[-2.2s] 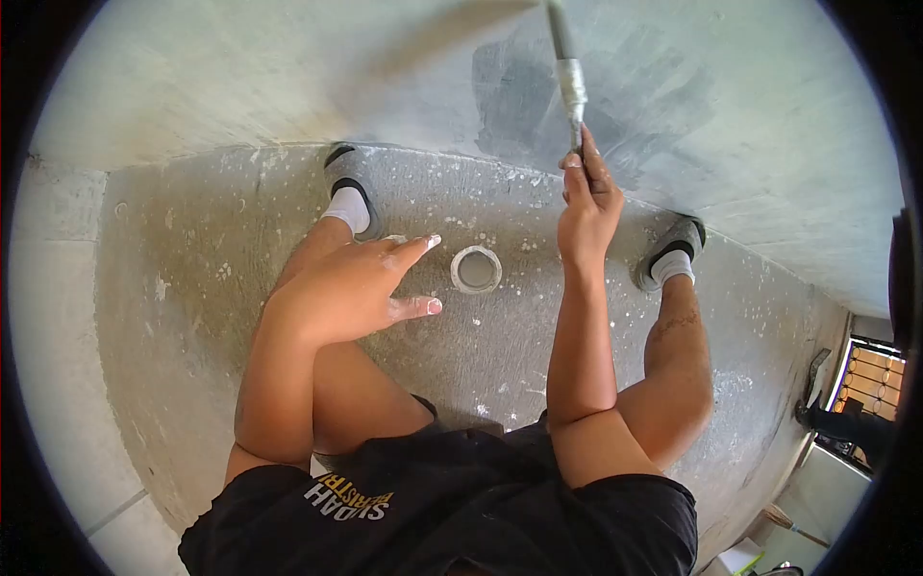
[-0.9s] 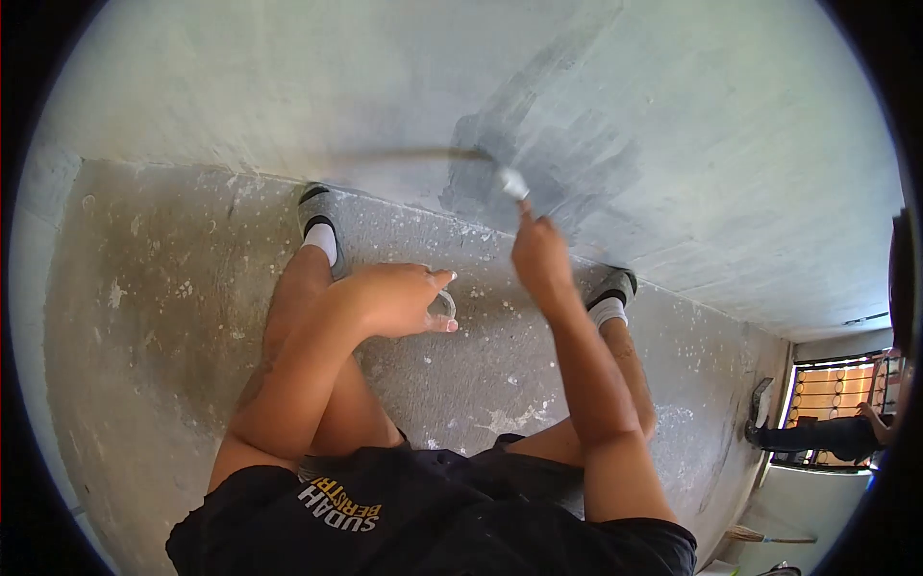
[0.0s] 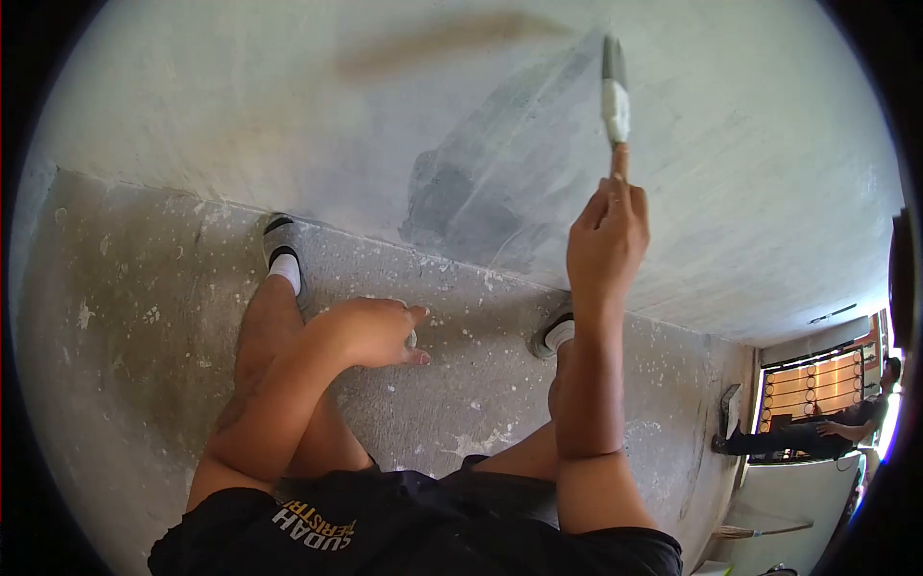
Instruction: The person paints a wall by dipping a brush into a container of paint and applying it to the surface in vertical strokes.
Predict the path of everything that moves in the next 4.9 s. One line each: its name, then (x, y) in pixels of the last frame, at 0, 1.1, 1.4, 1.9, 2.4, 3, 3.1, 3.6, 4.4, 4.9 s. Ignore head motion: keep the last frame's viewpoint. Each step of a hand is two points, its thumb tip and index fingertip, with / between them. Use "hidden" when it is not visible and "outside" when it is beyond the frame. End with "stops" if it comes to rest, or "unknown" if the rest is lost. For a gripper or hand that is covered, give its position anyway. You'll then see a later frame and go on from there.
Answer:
paintbrush: (616, 109) (478, 232) (549, 171) (435, 294) (492, 352) (439, 334) (428, 340) (407, 332) (451, 319) (556, 233)
left hand: (423, 358)/(414, 313) (423, 358)/(411, 313) (424, 353)/(412, 308) (390, 289)/(385, 249) (369, 312)/(383, 274) (402, 317)/(388, 273) (397, 319)/(383, 276) (395, 324)/(388, 277) (400, 327)/(390, 283) (412, 339)/(401, 296)
right hand: (601, 188)/(602, 173) (486, 282)/(484, 251) (537, 240)/(553, 203) (463, 324)/(455, 315) (511, 372)/(499, 365) (478, 342)/(458, 336) (467, 344)/(448, 340) (429, 343)/(428, 343) (489, 331)/(479, 321) (567, 270)/(569, 250)

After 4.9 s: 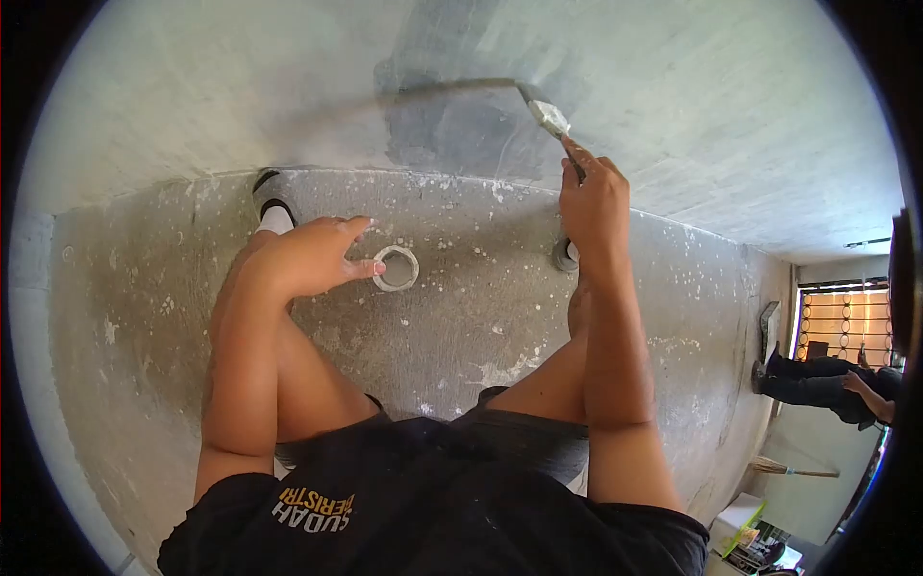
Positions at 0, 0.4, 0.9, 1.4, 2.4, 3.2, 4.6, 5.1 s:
paintbrush: (549, 120) (634, 53) (522, 146) (608, 30) (488, 124) outside (753, 15) (614, 81)
right hand: (570, 165)/(570, 141) (644, 127)/(650, 94) (535, 184)/(533, 168) (612, 98)/(621, 70) (502, 167)/(505, 149) (580, 68)/(584, 49) (752, 80)/(753, 59) (624, 132)/(626, 116)

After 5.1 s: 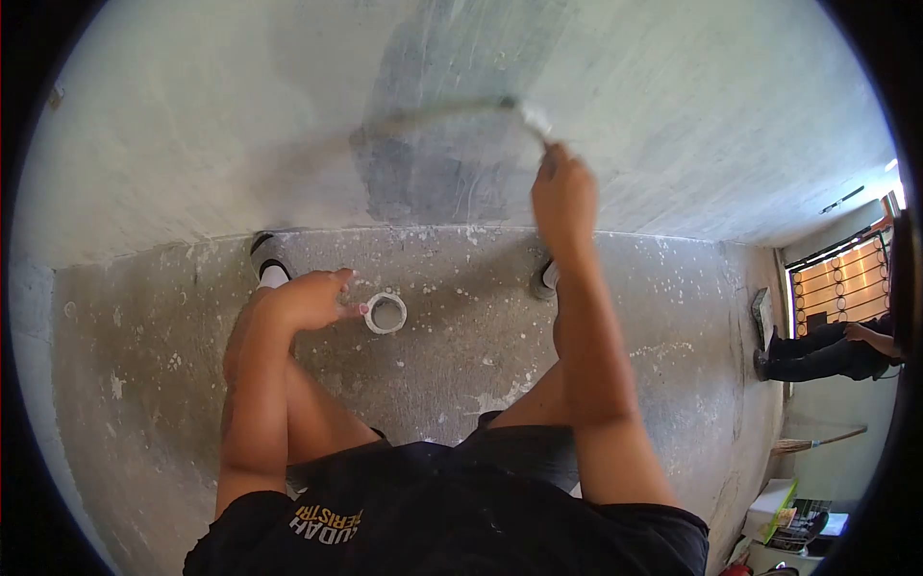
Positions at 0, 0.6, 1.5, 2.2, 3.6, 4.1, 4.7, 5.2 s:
paintbrush: (535, 120) (514, 169) (504, 184) (484, 225) (415, 231) (422, 224) (495, 219) (520, 224)
right hand: (549, 159)/(551, 146) (525, 198)/(525, 192) (500, 226)/(507, 206) (475, 251)/(480, 244) (421, 268)/(424, 250) (433, 257)/(437, 240) (468, 242)/(479, 229) (481, 244)/(494, 233)

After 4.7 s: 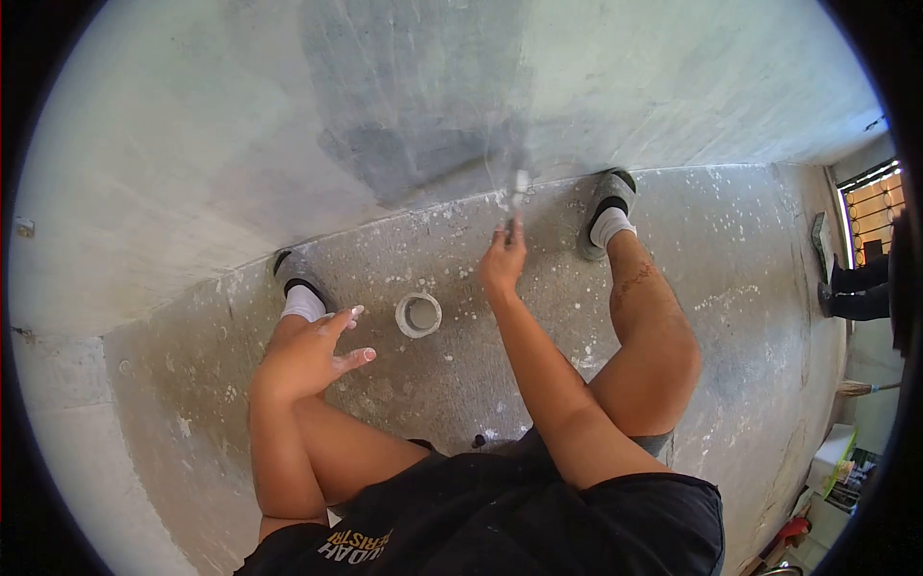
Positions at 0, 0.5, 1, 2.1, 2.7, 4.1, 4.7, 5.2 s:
paintbrush: (518, 190) (548, 191) (497, 178) (432, 203) (407, 229) (439, 209) (534, 202) (508, 208)
right hand: (490, 226)/(501, 206) (506, 224)/(520, 207) (502, 223)/(517, 205) (439, 253)/(444, 229) (426, 265)/(423, 241) (447, 253)/(447, 225) (515, 232)/(531, 214) (506, 237)/(511, 225)

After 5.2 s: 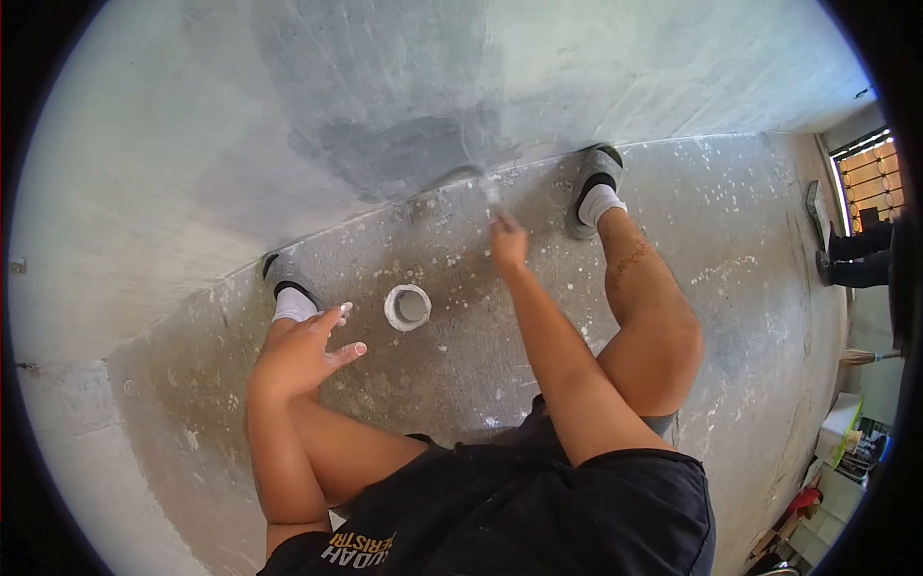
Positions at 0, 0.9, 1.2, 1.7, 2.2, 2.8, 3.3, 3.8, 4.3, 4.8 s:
paintbrush: (490, 192) (442, 203) (564, 173) (417, 187) (475, 248) (399, 313) (393, 308) (396, 257) (537, 205) (517, 183)
left hand: (359, 352)/(343, 305) (360, 346)/(341, 300) (355, 348)/(335, 305) (366, 340)/(348, 298) (333, 379)/(319, 353) (317, 309)/(300, 288) (320, 271)/(308, 259) (311, 275)/(301, 258) (307, 283)/(298, 271) (299, 292)/(289, 280)
right hand: (490, 221)/(495, 209) (468, 229)/(468, 211) (538, 199)/(548, 187) (438, 226)/(437, 203) (568, 257)/(547, 213) (424, 297)/(418, 295) (421, 302)/(417, 305) (431, 240)/(430, 236) (553, 221)/(549, 226) (528, 200)/(523, 202)

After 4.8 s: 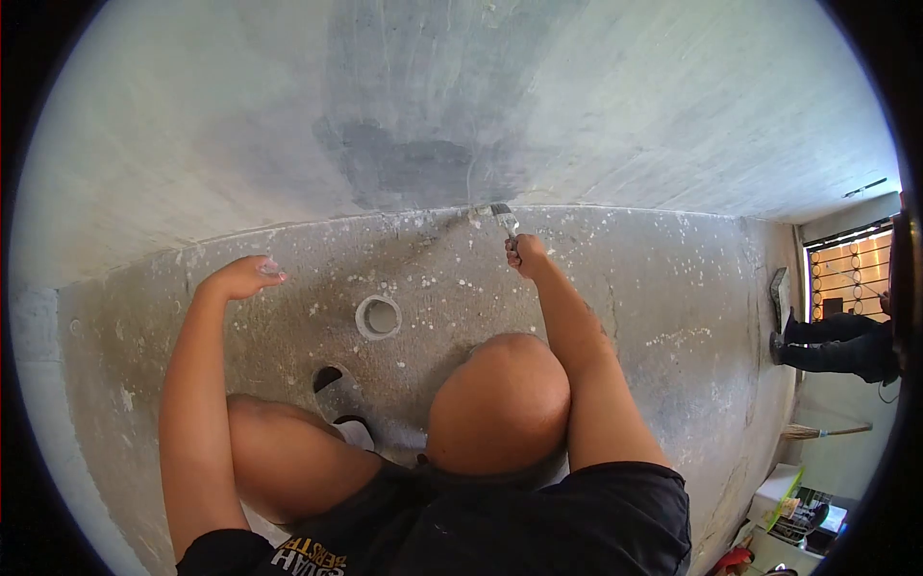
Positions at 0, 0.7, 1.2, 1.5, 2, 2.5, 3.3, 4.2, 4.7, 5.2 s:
paintbrush: (508, 223) (509, 228) (527, 203) (567, 145) (668, 42) (528, 185) (549, 169) outside (551, 199) (688, 37)
right hand: (514, 241)/(509, 242) (515, 243)/(510, 247) (540, 222)/(532, 225) (592, 181)/(577, 183) (688, 124)/(657, 109) (538, 218)/(530, 219) (565, 207)/(551, 211) (748, 62)/(724, 52) (569, 218)/(560, 219) (701, 107)/(684, 102)

